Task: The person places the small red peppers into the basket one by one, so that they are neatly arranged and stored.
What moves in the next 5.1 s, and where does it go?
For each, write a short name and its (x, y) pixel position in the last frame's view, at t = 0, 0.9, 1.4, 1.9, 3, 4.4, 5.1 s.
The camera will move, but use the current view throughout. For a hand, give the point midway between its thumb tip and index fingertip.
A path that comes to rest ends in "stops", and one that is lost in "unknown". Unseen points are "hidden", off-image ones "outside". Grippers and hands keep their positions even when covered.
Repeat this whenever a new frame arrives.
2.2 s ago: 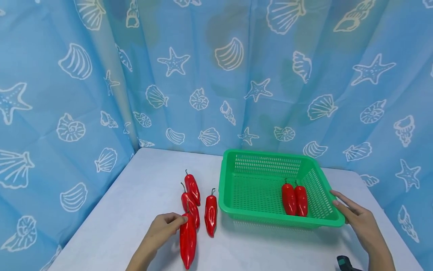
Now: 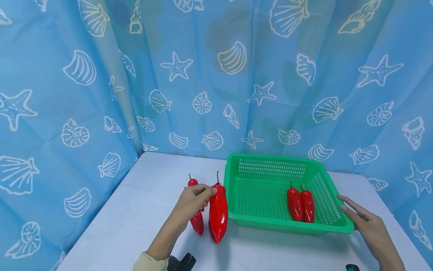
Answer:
small red pepper: (218, 214) (248, 190) (258, 176) (265, 179) (279, 191) (280, 202) (280, 204)
left hand: (219, 191) (246, 172) (257, 161) (264, 166) (276, 175) (277, 185) (272, 185)

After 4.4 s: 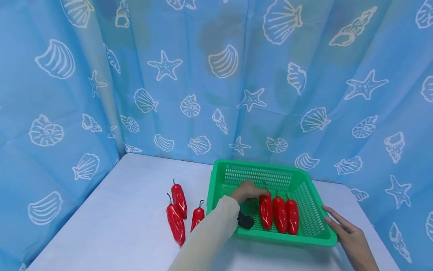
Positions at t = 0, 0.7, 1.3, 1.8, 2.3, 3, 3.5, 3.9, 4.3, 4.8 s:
left hand: (264, 193) (259, 193) (257, 177) (245, 171) (224, 170) (187, 181) (178, 190) (174, 196) (173, 201) (176, 206)

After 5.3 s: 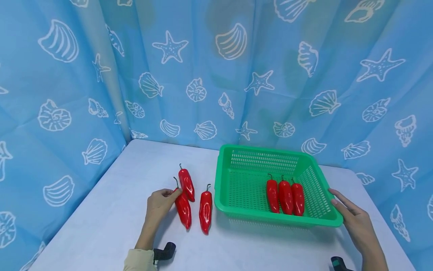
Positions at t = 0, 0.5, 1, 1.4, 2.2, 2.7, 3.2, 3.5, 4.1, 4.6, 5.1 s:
small red pepper: (183, 209) (189, 203) (196, 198) (207, 194) (234, 180) (248, 174) (256, 175) (259, 176) (260, 182) (260, 186) (259, 193)
left hand: (183, 190) (186, 185) (196, 180) (206, 174) (232, 159) (247, 158) (253, 161) (256, 163) (257, 166) (259, 169) (260, 174)

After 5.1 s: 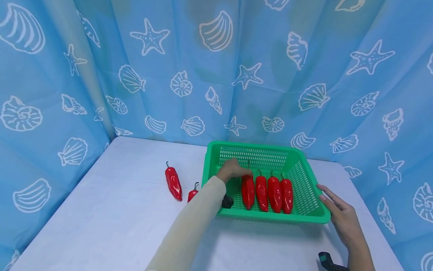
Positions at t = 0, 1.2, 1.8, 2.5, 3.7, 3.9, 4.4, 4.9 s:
small red pepper: (192, 195) (192, 195) (192, 195) (192, 195) (192, 195) (192, 195) (193, 211) (194, 212)
left hand: (249, 171) (249, 164) (232, 153) (207, 155) (195, 182) (195, 185) (197, 191) (198, 199)

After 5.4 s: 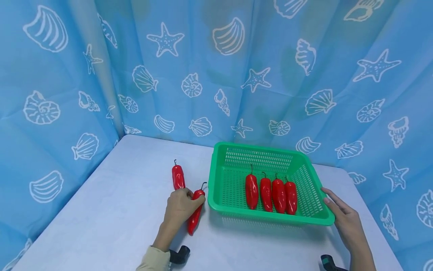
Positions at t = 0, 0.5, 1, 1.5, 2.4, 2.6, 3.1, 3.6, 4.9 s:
small red pepper: (196, 212) (190, 208) (189, 202) (196, 193) (217, 174) (221, 170) (230, 171) (237, 173) (243, 182)
left hand: (203, 198) (195, 193) (194, 186) (200, 176) (222, 157) (226, 156) (235, 158) (239, 160) (247, 167)

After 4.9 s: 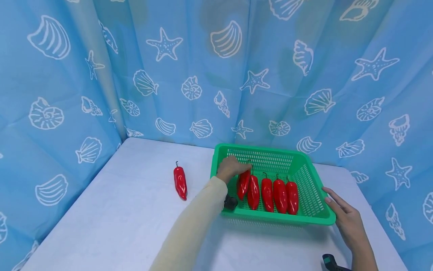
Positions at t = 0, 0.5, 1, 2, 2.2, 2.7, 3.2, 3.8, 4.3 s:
small red pepper: (244, 183) (245, 190) (243, 192) (240, 190) stops
left hand: (247, 167) (247, 173) (246, 175) (247, 165) (241, 159) (219, 154) (196, 161) (188, 163) (184, 163)

